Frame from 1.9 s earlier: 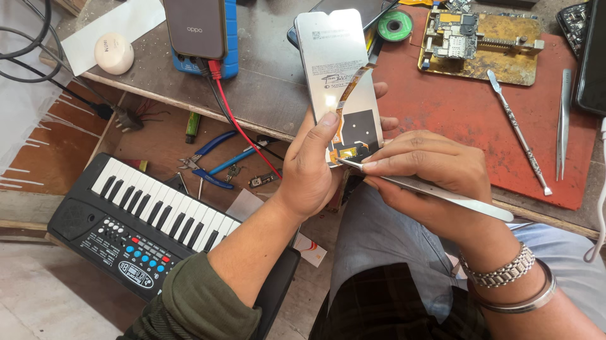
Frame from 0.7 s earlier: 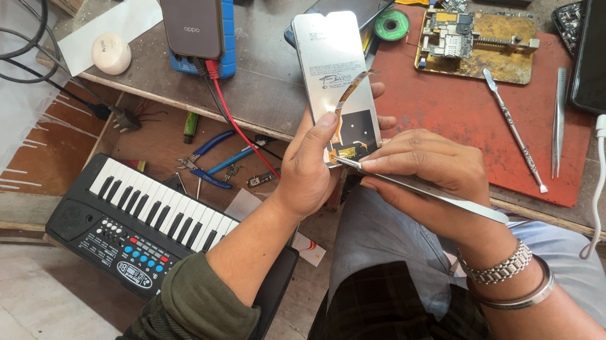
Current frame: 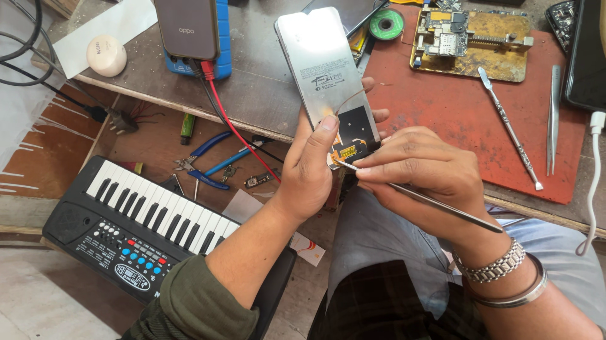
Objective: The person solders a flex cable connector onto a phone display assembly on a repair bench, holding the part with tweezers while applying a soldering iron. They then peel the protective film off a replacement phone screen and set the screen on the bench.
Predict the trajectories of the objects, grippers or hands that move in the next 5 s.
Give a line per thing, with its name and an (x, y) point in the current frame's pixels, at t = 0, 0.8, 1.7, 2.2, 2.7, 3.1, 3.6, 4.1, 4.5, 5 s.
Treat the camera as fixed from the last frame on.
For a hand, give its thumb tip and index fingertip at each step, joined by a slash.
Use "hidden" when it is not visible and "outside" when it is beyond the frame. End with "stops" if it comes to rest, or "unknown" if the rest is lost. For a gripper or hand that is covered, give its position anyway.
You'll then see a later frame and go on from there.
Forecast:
silver phone display assembly with orange flex cable: (328, 85) (325, 82) (351, 94) (378, 106) (384, 110) (371, 109) (378, 112) (381, 110) stops
long metal tweezers: (419, 196) (497, 161) (536, 157) (526, 161) (481, 161) (443, 120) (470, 139) (485, 149) (502, 161) (335, 132)
left hand: (328, 115)/(346, 77) (317, 116)/(340, 72) (346, 123)/(322, 86) (337, 122)/(316, 75) (378, 134)/(378, 117) (435, 104)/(439, 92) (413, 106)/(410, 96) (376, 117)/(385, 112) (404, 148)/(401, 125) (366, 122)/(372, 112)
right hand: (364, 184)/(364, 172) (455, 146)/(461, 126) (488, 135)/(479, 127) (487, 140)/(489, 128) (457, 143)/(468, 130) (432, 119)/(438, 109) (443, 128)/(448, 120) (455, 135)/(461, 124) (456, 147)/(473, 136) (401, 122)/(419, 70)

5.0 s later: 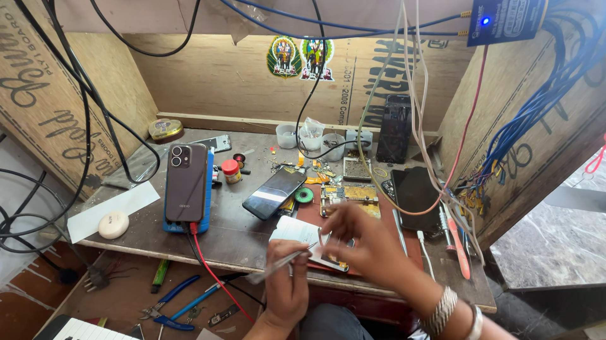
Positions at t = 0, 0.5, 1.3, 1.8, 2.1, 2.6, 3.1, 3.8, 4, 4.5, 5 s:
long metal tweezers: (282, 263) (278, 252) (295, 231) (283, 211) (278, 227) (278, 237) (297, 271) (305, 285) (306, 285) stops
dark grey corded soldering iron: (355, 144) (361, 141) (432, 289) (412, 278) (416, 271) (428, 285) (434, 287) (410, 281) (409, 283) (406, 286) (403, 286)
left hand: (303, 253)/(305, 246) (298, 263)/(301, 259) (320, 253)/(305, 226) (312, 243)/(290, 235) (314, 240)/(288, 232) (289, 257)/(294, 254) (324, 269)/(324, 259) (333, 279)/(330, 267) stops
right hand: (326, 251)/(330, 217) (353, 134)/(365, 128) (402, 271)/(398, 251) (374, 266)/(379, 245) (377, 263)/(381, 241) (393, 278)/(388, 256) (406, 290)/(404, 280) (393, 305)/(395, 287) (389, 303)/(392, 285) (385, 301)/(388, 284) (385, 306)/(381, 286)

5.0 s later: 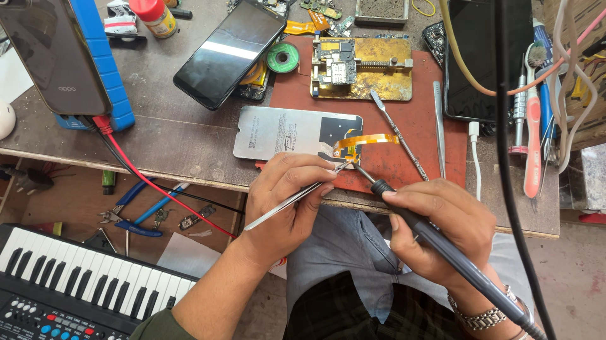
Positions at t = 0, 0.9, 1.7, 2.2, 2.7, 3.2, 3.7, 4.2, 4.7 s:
long metal tweezers: (295, 196) (295, 196) (290, 187) (296, 175) (292, 166) (290, 170) (269, 178) (266, 180) (300, 193)
dark grey corded soldering iron: (441, 244) (441, 244) (462, 225) (452, 206) (440, 195) (436, 197) (425, 206) (424, 208) (459, 211)
left hand: (333, 183)/(330, 173) (332, 185)/(329, 174) (325, 176)/(322, 167) (326, 170)/(325, 160) (322, 161)/(319, 153) (324, 162)/(320, 154) (305, 164)/(303, 155) (301, 164)/(297, 155) (328, 179)/(324, 172)
right hand: (394, 215)/(394, 194) (397, 214)/(392, 195) (416, 198)/(417, 174) (409, 186)/(406, 167) (404, 178)/(402, 160) (401, 179)/(401, 160) (392, 186)/(394, 170) (389, 188)/(391, 169) (417, 179)/(417, 159)

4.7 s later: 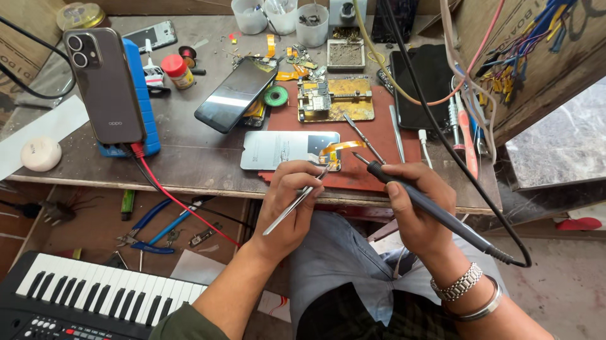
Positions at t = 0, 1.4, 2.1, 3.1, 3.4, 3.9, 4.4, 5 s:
long metal tweezers: (295, 201) (308, 204) stops
left hand: (318, 188)/(314, 180) (326, 191)/(316, 183) stops
right hand: (391, 183)/(389, 168) (387, 195)/(384, 178) (377, 192)/(378, 178) (376, 186)/(375, 174) stops

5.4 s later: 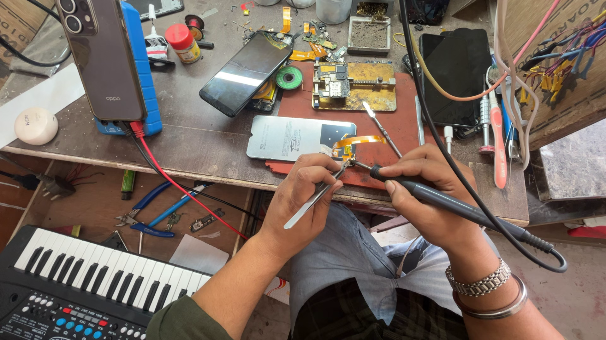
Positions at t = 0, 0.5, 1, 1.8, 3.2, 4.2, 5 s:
dark grey corded soldering iron: (442, 200) (447, 203) (444, 198) (446, 194) (450, 186) stops

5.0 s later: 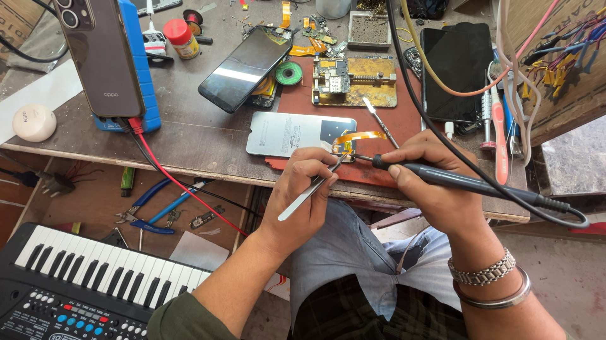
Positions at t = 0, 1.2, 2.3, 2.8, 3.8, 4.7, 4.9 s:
dark grey corded soldering iron: (453, 179) (434, 213) (465, 188) (456, 211) (460, 202) (459, 195) (459, 192)
right hand: (395, 171)/(390, 162) (400, 189)/(393, 175) (416, 159)/(419, 154) (399, 183)/(406, 170) (402, 180)/(404, 168) (397, 174)/(394, 165) (396, 173)/(393, 164)

